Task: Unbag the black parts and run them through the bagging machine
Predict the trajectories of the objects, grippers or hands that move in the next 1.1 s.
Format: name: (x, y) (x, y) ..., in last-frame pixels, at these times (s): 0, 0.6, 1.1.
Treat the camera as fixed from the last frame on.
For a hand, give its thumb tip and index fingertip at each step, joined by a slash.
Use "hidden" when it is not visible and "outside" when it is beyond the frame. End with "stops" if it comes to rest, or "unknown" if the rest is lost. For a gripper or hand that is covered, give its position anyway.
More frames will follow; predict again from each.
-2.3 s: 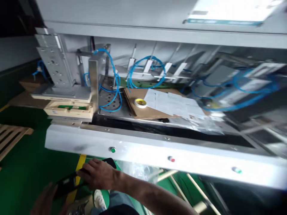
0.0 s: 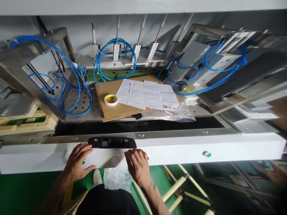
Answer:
clear plastic bag: hidden (110, 142) (102, 141)
left hand: (93, 158)/(93, 150) (90, 141)/(88, 135) (89, 140)/(85, 134)
right hand: (128, 153)/(125, 153) (130, 138)/(130, 134) (109, 147)/(108, 135)

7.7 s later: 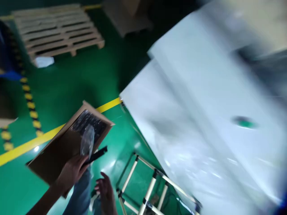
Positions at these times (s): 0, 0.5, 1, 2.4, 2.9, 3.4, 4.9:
black plastic handle part: (95, 156) hidden hidden outside hidden hidden hidden
clear plastic bag: (87, 142) outside hidden outside outside stops
left hand: (88, 163)/(90, 157) outside unknown

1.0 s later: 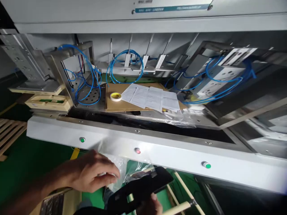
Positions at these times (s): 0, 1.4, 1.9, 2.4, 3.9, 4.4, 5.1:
black plastic handle part: (141, 190) (120, 153) (119, 150) (82, 113) hidden (49, 97) (49, 97)
clear plastic bag: (123, 162) (115, 126) (106, 121) stops
left hand: (114, 176)/(115, 180) (108, 125)/(109, 119) (107, 135)/(110, 128) (76, 129)/(78, 115) (57, 144)/(60, 139) (61, 135)/(63, 130) (59, 113)/(56, 106)
right hand: (147, 187)/(141, 188) (128, 148)/(125, 143) (132, 147)/(124, 140) (96, 116)/(107, 109) unknown

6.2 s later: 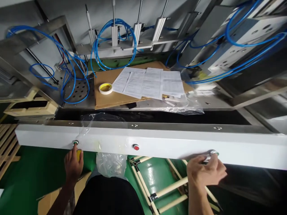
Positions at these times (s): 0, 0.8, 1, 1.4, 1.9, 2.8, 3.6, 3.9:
clear plastic bag: (104, 128) (106, 124) (106, 124) (107, 124) (102, 126) (111, 127) (111, 125) (110, 128)
left hand: (80, 151)/(76, 143) (83, 112)/(85, 116) (83, 110)/(83, 115) (84, 112)/(80, 111) (76, 113)/(73, 111) (90, 120)/(91, 115) (87, 117)/(85, 112) (91, 129)/(91, 119)
right hand: (203, 154)/(211, 150) (104, 138)/(111, 121) (105, 139)/(111, 121) (106, 139)/(113, 121) (105, 140)/(112, 122) (112, 138)/(119, 120) (115, 128)/(121, 116) (112, 131)/(118, 116)

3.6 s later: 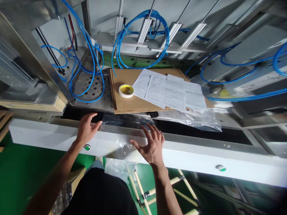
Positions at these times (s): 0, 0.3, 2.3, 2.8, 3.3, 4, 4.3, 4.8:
black plastic handle part: hidden hidden (76, 185) (76, 185) (74, 187) (87, 186) (104, 205) outside
clear plastic bag: hidden hidden (76, 185) (76, 185) (74, 187) (85, 183) (101, 202) outside
left hand: (101, 121)/(99, 115) (104, 135)/(104, 124) outside unknown
right hand: (133, 138)/(140, 124) (127, 138)/(133, 122) unknown

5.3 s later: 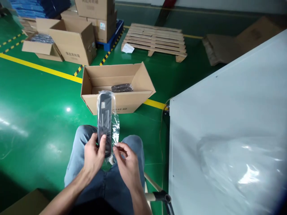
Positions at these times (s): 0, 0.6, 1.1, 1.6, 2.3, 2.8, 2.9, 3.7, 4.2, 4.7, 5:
black plastic handle part: (105, 124) (104, 132) (112, 148) (104, 165) (112, 156) (116, 159) (118, 160) (103, 135) (95, 141) (96, 146) (100, 148)
clear plastic bag: (109, 127) (110, 134) (116, 152) (112, 170) (120, 163) (121, 162) (122, 162) (112, 133) (109, 139) (111, 150) (114, 158)
left hand: (105, 135)/(101, 143) (102, 136)/(107, 139) (109, 159)/(106, 166) (101, 166)/(102, 167) (109, 165)/(111, 165) (118, 170)/(114, 151) (120, 166)/(118, 155) (103, 144)/(98, 138) (86, 137)/(100, 143) (98, 148)/(99, 145) (101, 156)/(100, 149)
right hand: (113, 145)/(113, 145) (119, 155)/(120, 149) (131, 145)/(136, 137) (146, 142)/(145, 142) (138, 147)/(146, 136) (137, 150)/(128, 140) (139, 151)/(130, 141) (106, 165)/(106, 160) (122, 173)/(117, 162) (130, 178)/(122, 164) (136, 169)/(133, 149)

